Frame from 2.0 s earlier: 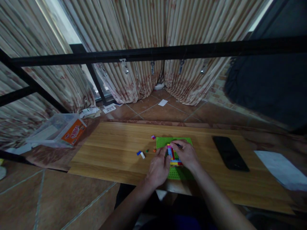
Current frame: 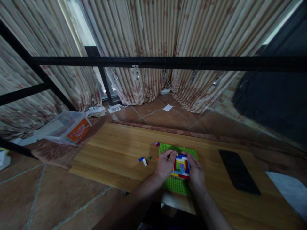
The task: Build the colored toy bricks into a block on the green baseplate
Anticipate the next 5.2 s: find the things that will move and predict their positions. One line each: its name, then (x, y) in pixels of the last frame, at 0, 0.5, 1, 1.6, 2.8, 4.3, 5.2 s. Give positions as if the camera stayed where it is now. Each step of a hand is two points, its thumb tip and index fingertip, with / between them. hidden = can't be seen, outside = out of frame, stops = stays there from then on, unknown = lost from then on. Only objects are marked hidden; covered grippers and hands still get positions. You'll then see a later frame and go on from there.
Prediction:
white toy brick: (145, 162) (145, 162) (144, 161) (147, 156) (173, 155) stops
blue toy brick: (141, 159) (141, 159) (141, 159) (141, 159) (141, 159) (141, 159) (153, 160)
left hand: (176, 152)/(179, 157) (140, 160)/(143, 153) (144, 161)/(146, 160) (148, 158)/(148, 158) (173, 155)/(173, 150) (156, 159)/(158, 153) (153, 162)/(154, 161)

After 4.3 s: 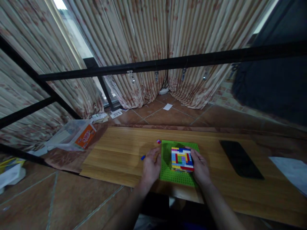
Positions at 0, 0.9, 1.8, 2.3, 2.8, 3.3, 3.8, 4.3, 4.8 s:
blue toy brick: (143, 157) (155, 156) (172, 153) (181, 151) (181, 150) hidden hidden hidden hidden
left hand: (158, 155)/(160, 149) (156, 158)/(157, 157) (181, 153)/(184, 153) (180, 154)/(181, 149) (177, 153)/(180, 147) (182, 154)/(185, 152) (185, 153)/(189, 153) (187, 157)/(189, 154) (172, 152)/(175, 145)
right hand: (191, 150)/(186, 148) (191, 150)/(185, 147) (192, 149)/(185, 147) (184, 151)/(183, 147) (186, 150)/(184, 147) (191, 149)/(187, 147) (192, 151)/(190, 147) (190, 150)/(187, 148) (193, 150)/(188, 148)

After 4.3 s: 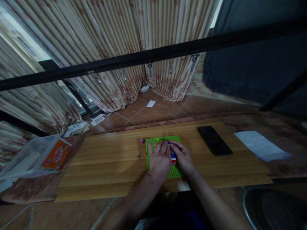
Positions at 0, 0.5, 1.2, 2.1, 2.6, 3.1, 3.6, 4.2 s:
small purple toy brick: (143, 141) (143, 141) (139, 147) (164, 164) (160, 166) (140, 166) (140, 164) (139, 162)
small lilac toy brick: (142, 140) (142, 140) (138, 147) (163, 165) (158, 168) (131, 162) (133, 163) hidden
left hand: (169, 152)/(171, 148) (155, 150)/(157, 142) (141, 149)/(142, 147) (166, 169)/(166, 165) (159, 169)/(158, 166) (130, 164)/(132, 161) (134, 165)/(136, 163) (163, 150)/(165, 150)
right hand: (171, 145)/(169, 142) (174, 144)/(170, 143) (175, 142)/(171, 142) (166, 165)/(162, 163) (163, 168)/(160, 165) (143, 165)/(139, 170) (144, 169)/(140, 165) (171, 172)/(165, 170)

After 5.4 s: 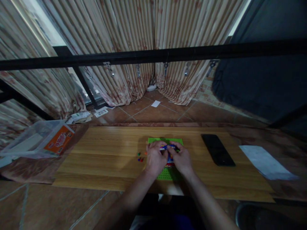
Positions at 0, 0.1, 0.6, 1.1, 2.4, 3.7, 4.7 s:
small red toy brick: (142, 160) (142, 160) (141, 160) (139, 161) hidden (162, 147) hidden
left hand: (165, 150)/(167, 146) (165, 150)/(167, 145) (144, 154)/(147, 148) (135, 163)/(140, 159) (165, 148)/(167, 148) (167, 148)/(167, 145) (138, 161)/(139, 156)
right hand: (168, 145)/(169, 142) (168, 146)/(168, 143) (167, 146)/(167, 144) (180, 150)/(178, 148) (177, 153)/(173, 152) stops

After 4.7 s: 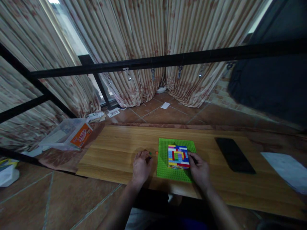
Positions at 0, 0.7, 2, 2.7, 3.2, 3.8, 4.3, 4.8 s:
left hand: (149, 159)/(150, 155) (167, 153)/(171, 151) (170, 149)/(170, 148) (169, 149)/(170, 146) (170, 148)/(170, 147) (148, 154)/(151, 150) (156, 153)/(159, 153) (169, 153)/(173, 152)

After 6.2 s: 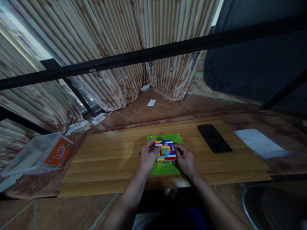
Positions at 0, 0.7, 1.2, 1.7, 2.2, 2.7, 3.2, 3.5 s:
small green toy brick: (140, 154) (139, 154) (139, 155) (147, 154) (153, 150) (159, 146) hidden hidden
left hand: (160, 147)/(158, 140) (148, 152)/(147, 143) (137, 158)/(142, 154) (147, 156)/(150, 155) (159, 150)/(163, 148) (159, 148)/(162, 146) (162, 148)/(161, 141) (163, 148)/(160, 140)

